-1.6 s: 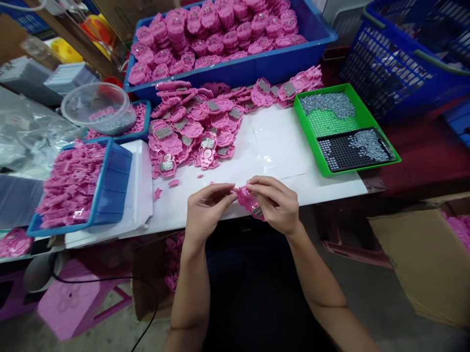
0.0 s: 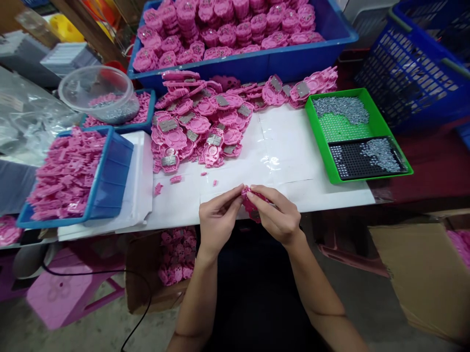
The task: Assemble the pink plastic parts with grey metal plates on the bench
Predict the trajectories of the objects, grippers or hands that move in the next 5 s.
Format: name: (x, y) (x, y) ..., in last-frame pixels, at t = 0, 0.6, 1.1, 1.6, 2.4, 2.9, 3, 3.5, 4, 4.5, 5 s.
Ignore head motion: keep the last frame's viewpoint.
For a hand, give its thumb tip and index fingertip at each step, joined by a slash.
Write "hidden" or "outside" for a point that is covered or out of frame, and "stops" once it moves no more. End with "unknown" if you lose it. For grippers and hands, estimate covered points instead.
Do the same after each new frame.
pink plastic shell with grey plate: (250, 202) (250, 206) (263, 208) (298, 218) (279, 209) (261, 207) (260, 204) (252, 200) (246, 194) (237, 191) (232, 190)
left hand: (208, 198)/(207, 185) (209, 199)/(210, 187) (215, 206)/(203, 186) (220, 215)/(222, 209) (219, 207)/(221, 196) (212, 206)/(215, 198) (211, 203)/(215, 198) (212, 188)/(211, 172) (210, 191)/(206, 172) (211, 192)/(208, 176) (209, 188)/(208, 182)
right hand: (220, 204)/(213, 194) (222, 204)/(214, 194) (225, 209)/(227, 200) (235, 214)/(232, 205) (228, 205)/(224, 197) (222, 205)/(217, 194) (221, 205)/(219, 191) (221, 198)/(217, 181) (222, 193)/(213, 178) (220, 191)/(211, 178) (218, 194)/(209, 179)

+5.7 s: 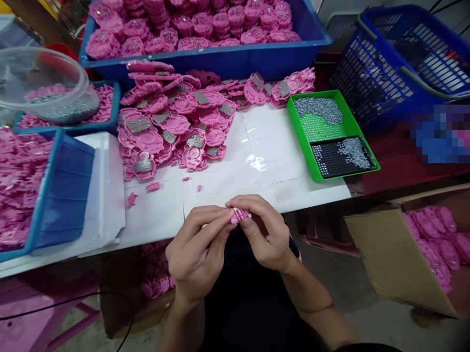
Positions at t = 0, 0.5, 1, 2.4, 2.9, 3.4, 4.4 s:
pink plastic shell with grey plate: (240, 216) (238, 223) (246, 223) (305, 66) (275, 73) stops
pink plastic shell with grey plate: (194, 151) (194, 151) (194, 151) (188, 152) (190, 197) (180, 194) (212, 210)
left hand: (196, 220)/(204, 213) (191, 220)/(196, 216) (196, 219)/(201, 215) (168, 166)/(159, 161) (143, 223)/(118, 209) (116, 212)/(109, 197) (167, 209)/(169, 199)
right hand: (207, 218)/(198, 207) (205, 222)/(196, 212) (215, 215)/(205, 213) (243, 72)/(250, 70) (135, 196)/(152, 192) (149, 174)/(152, 174) (167, 193)/(171, 189)

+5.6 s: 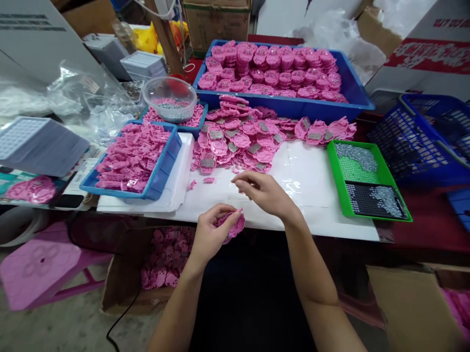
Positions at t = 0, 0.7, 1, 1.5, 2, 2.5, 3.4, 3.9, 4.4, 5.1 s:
pink plastic shell with grey plate: (231, 225) (225, 223) (238, 218) (264, 221) (266, 223) (271, 230) (261, 239) (262, 245) (266, 253) (268, 244)
small pink hinge piece: (209, 180) (214, 175) (253, 192) (262, 211) (262, 219) (266, 229) (255, 236) (255, 243) (255, 240) (254, 228)
left hand: (206, 212)/(204, 213) (193, 207)/(192, 204) (204, 202)/(204, 199) (227, 211)/(229, 206) (230, 219)/(231, 214) (230, 225)/(237, 218) (222, 226)/(225, 222) (225, 236)/(230, 230) (230, 236)/(225, 227) (235, 227)/(227, 210)
right hand: (199, 184)/(196, 189) (189, 176)/(182, 180) (221, 193)/(219, 183) (236, 217)/(237, 205) (238, 223)/(239, 212) (238, 228)/(236, 212) (240, 234)/(232, 223) (242, 241)/(231, 231) (242, 232)/(234, 226) (239, 226)/(229, 213)

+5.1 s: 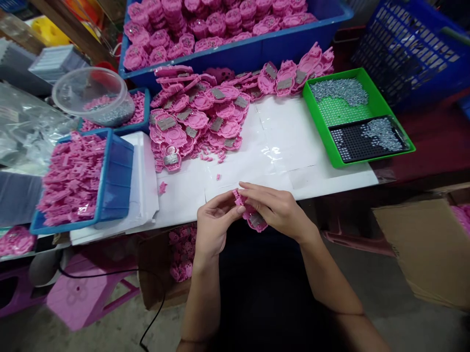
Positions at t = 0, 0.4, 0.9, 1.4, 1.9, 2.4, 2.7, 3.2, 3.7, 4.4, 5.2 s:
pink plastic shell with grey plate: (252, 213) (251, 211) (244, 208) (233, 200) (241, 206) (238, 215) (240, 214) (230, 218) (229, 216) (231, 215) (224, 223)
small pink hinge piece: (239, 198) (240, 196) (236, 194) (232, 198) (241, 205) (238, 214) (240, 213) (229, 217) (229, 214) (231, 214) (224, 219)
left hand: (211, 206)/(201, 189) (209, 205)/(201, 191) (204, 201)/(198, 191) (196, 204)/(197, 198) (201, 211)/(207, 203) (198, 216)/(201, 212) (200, 218)/(204, 212) (194, 220)/(190, 210) (191, 216)/(190, 205) (195, 217)/(192, 209) (187, 218)/(187, 218)
right hand: (217, 203)/(201, 192) (215, 199)/(202, 188) (214, 203)/(200, 186) (206, 206)/(197, 192) (207, 204)/(201, 203) (209, 215)/(198, 206) (210, 212)/(201, 209) (203, 213)/(195, 214) (205, 217)/(189, 206) (206, 212)/(191, 207) (200, 218)/(187, 212)

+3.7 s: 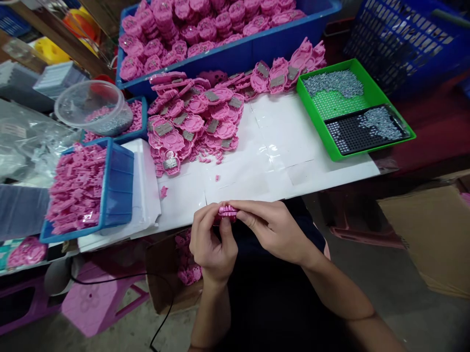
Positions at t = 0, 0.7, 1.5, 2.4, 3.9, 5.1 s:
pink plastic shell with grey plate: (227, 212) (229, 212) (223, 220) (243, 233) (266, 170) hidden
small pink hinge piece: (227, 210) (229, 210) (222, 216) (236, 202) hidden hidden
left hand: (190, 214)/(188, 204) (194, 215)/(191, 207) (186, 217)/(186, 216) (197, 199)/(192, 194) (198, 196)/(196, 183) (180, 181)/(180, 171)
right hand: (202, 215)/(186, 204) (203, 210)/(189, 205) (198, 216)/(185, 211) (206, 203)/(200, 200) (218, 169)/(214, 169) (210, 131)/(214, 104)

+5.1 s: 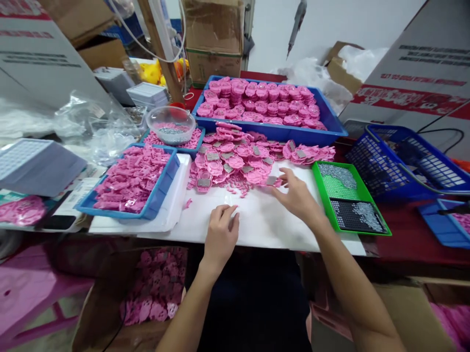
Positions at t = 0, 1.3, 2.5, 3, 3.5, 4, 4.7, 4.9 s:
pink plastic shell with grey plate: (267, 180) (230, 220) (216, 215) (225, 216) (226, 216) (222, 218) (221, 222) (210, 227)
left hand: (201, 214)/(204, 206) (202, 212)/(198, 206) (187, 213)/(178, 217) (201, 219)/(193, 212) (197, 213)/(195, 211) (197, 214)/(193, 215) (195, 211)/(191, 209) (180, 214)/(177, 213)
right hand: (236, 186)/(243, 169) (207, 198)/(210, 198) (198, 201)/(199, 202) (197, 205)/(200, 207) (195, 206)/(199, 209) (193, 208)/(196, 211) (191, 205)/(192, 208) (187, 191)/(184, 193)

